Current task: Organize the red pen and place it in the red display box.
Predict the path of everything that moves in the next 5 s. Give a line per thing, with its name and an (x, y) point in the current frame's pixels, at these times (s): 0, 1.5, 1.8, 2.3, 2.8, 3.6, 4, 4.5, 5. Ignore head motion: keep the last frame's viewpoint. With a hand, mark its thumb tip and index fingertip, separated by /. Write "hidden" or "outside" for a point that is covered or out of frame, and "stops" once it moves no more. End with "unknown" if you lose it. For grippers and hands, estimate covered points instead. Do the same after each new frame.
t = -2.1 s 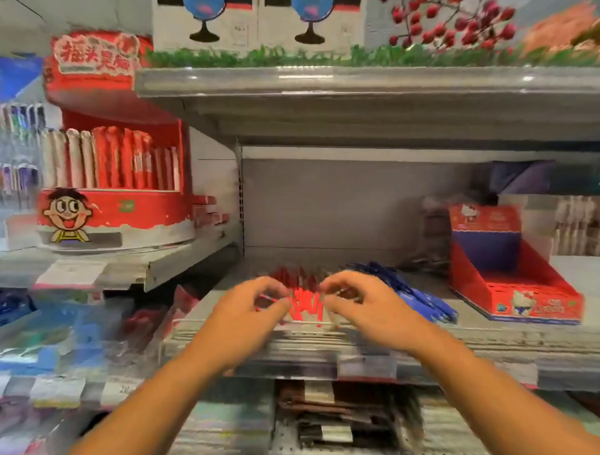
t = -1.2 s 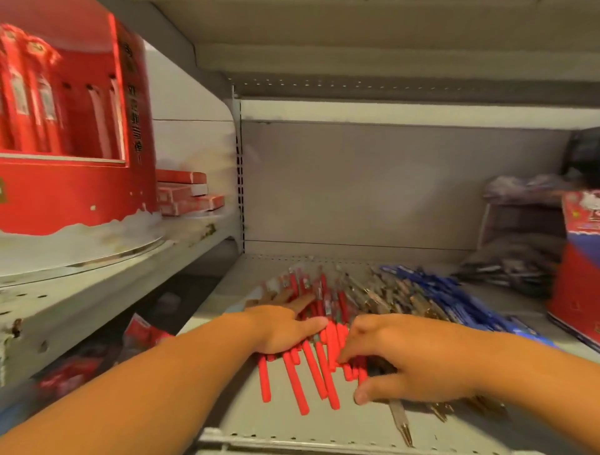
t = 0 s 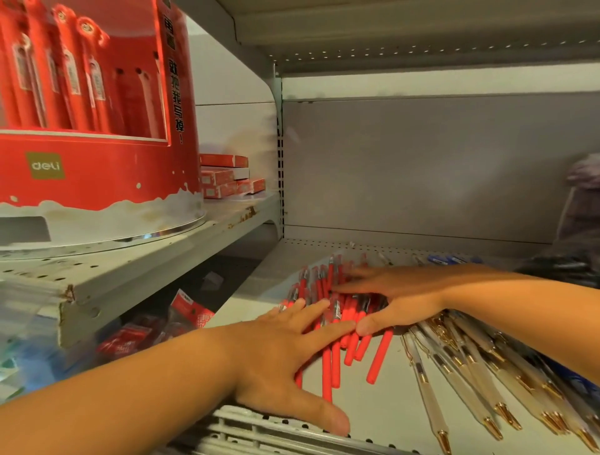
bunch of red pens: (339, 324) (343, 317) (342, 316) (349, 320) (348, 325) (354, 328) (354, 326) (342, 325) (341, 328)
small bunch of red pens: hidden (351, 275) (352, 264) (359, 261) (350, 290) hidden hidden hidden hidden
left hand: (340, 421)/(361, 317) (368, 372)/(375, 309) (367, 371)/(374, 309) (365, 354)/(340, 292) (357, 366)/(349, 273) (367, 382)/(345, 293) (372, 362)/(349, 291) (335, 294)/(309, 288) (360, 300)/(324, 298)
right hand: (350, 329)/(325, 280) (360, 279)/(341, 272) (361, 261)/(357, 265) (372, 258)/(358, 253) (350, 284)/(338, 276) (346, 293)/(344, 277) (334, 289)/(343, 292) (397, 295)/(389, 289) (347, 274)/(349, 282)

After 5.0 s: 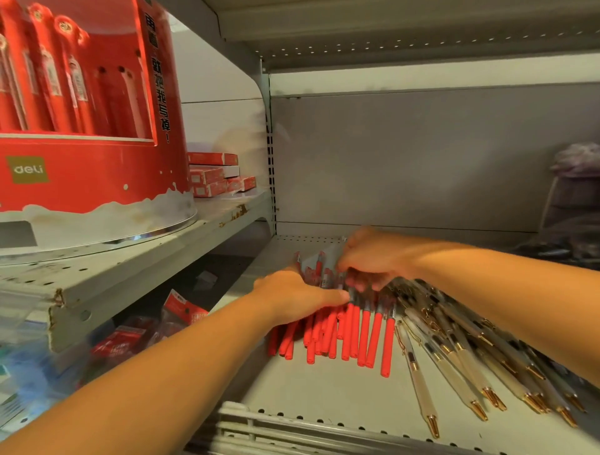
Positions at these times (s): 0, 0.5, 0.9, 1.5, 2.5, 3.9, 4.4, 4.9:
bunch of red pens: (334, 321) (336, 327) (334, 329) (330, 320) (333, 318) (328, 316) (330, 312) (347, 310)
left hand: (351, 293)/(317, 293) (352, 310)/(303, 279) (349, 307)/(300, 273) (308, 264)/(300, 272) (318, 290)/(309, 289) (329, 308)/(318, 291) (351, 323)/(338, 287) (386, 374)/(376, 290)
right hand: (338, 269)/(341, 276) (296, 267)/(308, 268) (311, 259)/(314, 266) (320, 272)/(321, 274) (363, 266)/(368, 266) (346, 332)/(359, 320) (336, 358)/(341, 328) (377, 296)/(361, 266)

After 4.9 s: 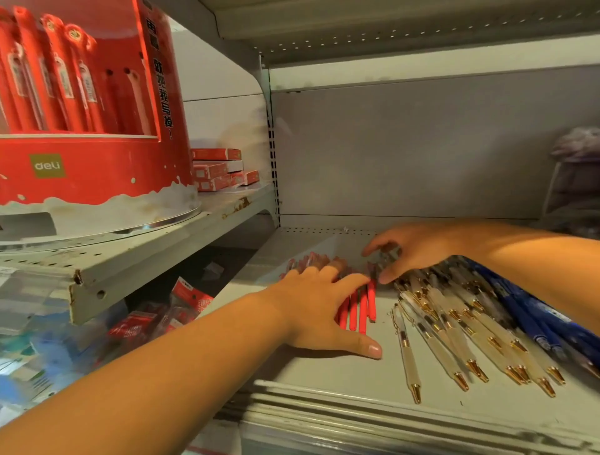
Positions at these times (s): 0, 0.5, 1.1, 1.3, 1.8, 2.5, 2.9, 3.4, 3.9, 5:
bunch of red pens: (342, 293) (340, 290) (342, 290) (341, 290) (346, 291) (335, 298) (335, 298) (330, 299) (331, 293) (317, 293)
left hand: (377, 351)/(371, 275) (379, 331)/(369, 286) (379, 328)/(368, 288) (377, 329)/(366, 280) (375, 325)/(367, 283) (336, 338)/(343, 274) (330, 330)/(336, 273) (325, 330)/(321, 272) (325, 324)/(323, 270) (290, 267)/(302, 264)
right hand: (374, 281)/(359, 253) (361, 294)/(338, 259) (368, 292)/(349, 259) (370, 288)/(349, 260) (324, 247)/(325, 261) (291, 227)/(284, 247) (284, 226)/(280, 259) (265, 234)/(272, 263) (311, 234)/(316, 243) (334, 279)/(342, 290)

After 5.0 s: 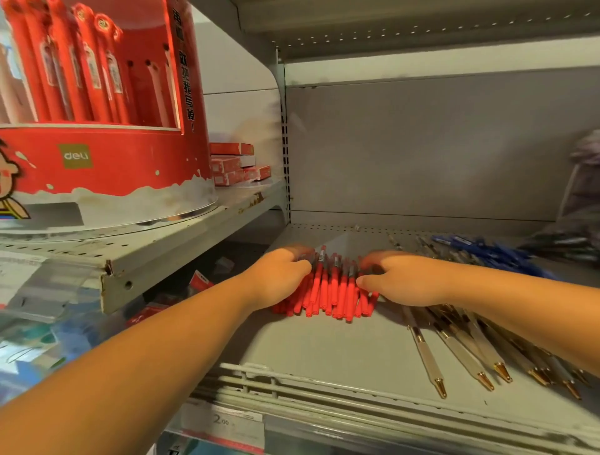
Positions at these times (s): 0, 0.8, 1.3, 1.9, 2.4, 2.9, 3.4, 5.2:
bunch of red pens: (333, 289) (324, 287) (320, 283) (309, 272) stops
bunch of clear gold-tipped pens: (469, 328) (469, 328) (469, 328) (470, 340) (527, 339) (489, 316) (437, 314) (397, 296)
left hand: (306, 263)/(318, 260) (315, 285)/(308, 287) (309, 278)/(299, 278) (442, 330)/(403, 321) (514, 347)/(463, 334) (454, 329)/(423, 316) (424, 305)/(410, 303) (383, 278)/(376, 278)
right hand: (351, 276)/(359, 287) (345, 302)/(352, 309) (339, 295)/(339, 300) (427, 297)/(437, 296) (446, 305)/(422, 297) (460, 277)/(461, 288) (416, 278)/(427, 279) (388, 333)/(406, 308)

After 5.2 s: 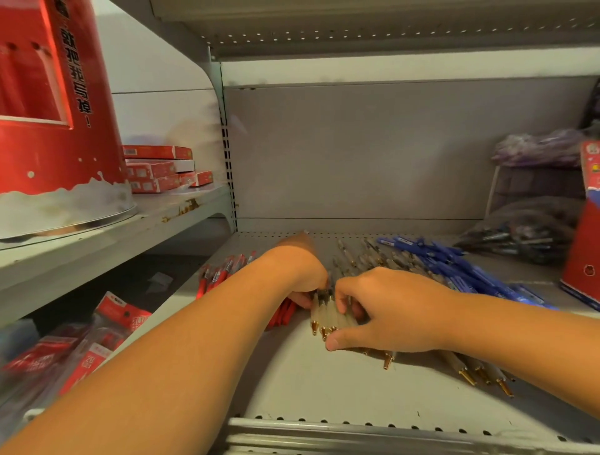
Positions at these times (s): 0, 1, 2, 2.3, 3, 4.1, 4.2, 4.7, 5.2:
left hand: (324, 285)/(318, 285) (326, 278)/(312, 280) (337, 294)/(322, 294) (333, 299)/(322, 296) (365, 294)/(323, 278) (338, 266)/(332, 271) (356, 278)/(338, 268) (364, 294)/(344, 268) (366, 292)/(346, 273)
right hand: (322, 346)/(344, 316) (331, 267)/(333, 269) (353, 295)/(364, 292) (345, 294)/(362, 292) (380, 307)/(356, 296) (365, 286)/(338, 283) (366, 264)/(354, 264) (336, 250)/(354, 244) (336, 256)/(345, 260)

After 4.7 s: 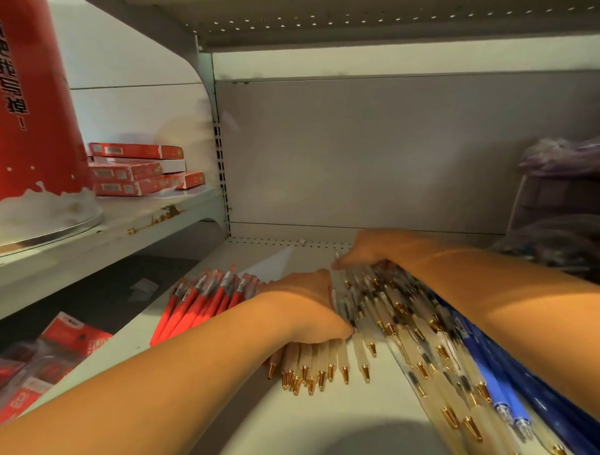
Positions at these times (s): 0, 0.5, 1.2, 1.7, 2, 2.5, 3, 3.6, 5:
bunch of clear gold-tipped pens: (311, 349) (308, 351) (313, 345) (314, 348) (314, 348) (315, 345) (317, 340) (324, 345) (325, 340)
clear gold-tipped pen: hidden hidden (407, 247) (357, 269) (313, 304) (319, 327) hidden hidden hidden
clear gold-tipped pen: hidden hidden (381, 179) (383, 183) (414, 263) (356, 326) hidden hidden hidden
small bunch of clear gold-tipped pens: hidden hidden (422, 324) (422, 324) (422, 324) (422, 324) (422, 324) (418, 310) (415, 281)
left hand: (352, 328)/(333, 293) (354, 326)/(334, 299) (361, 302)/(331, 300) (386, 261)/(376, 275) (345, 305)/(308, 307) (332, 292)/(314, 303) (363, 304)/(343, 266) (378, 310)/(364, 281) (372, 262)/(373, 275)
right hand: (329, 267)/(352, 258) (330, 273)/(340, 278) (368, 176)/(369, 174) (376, 159)/(376, 154) (383, 253)/(381, 253) (342, 314)/(339, 312) (383, 301)/(424, 298) (379, 281)/(393, 271) (370, 262)/(373, 268)

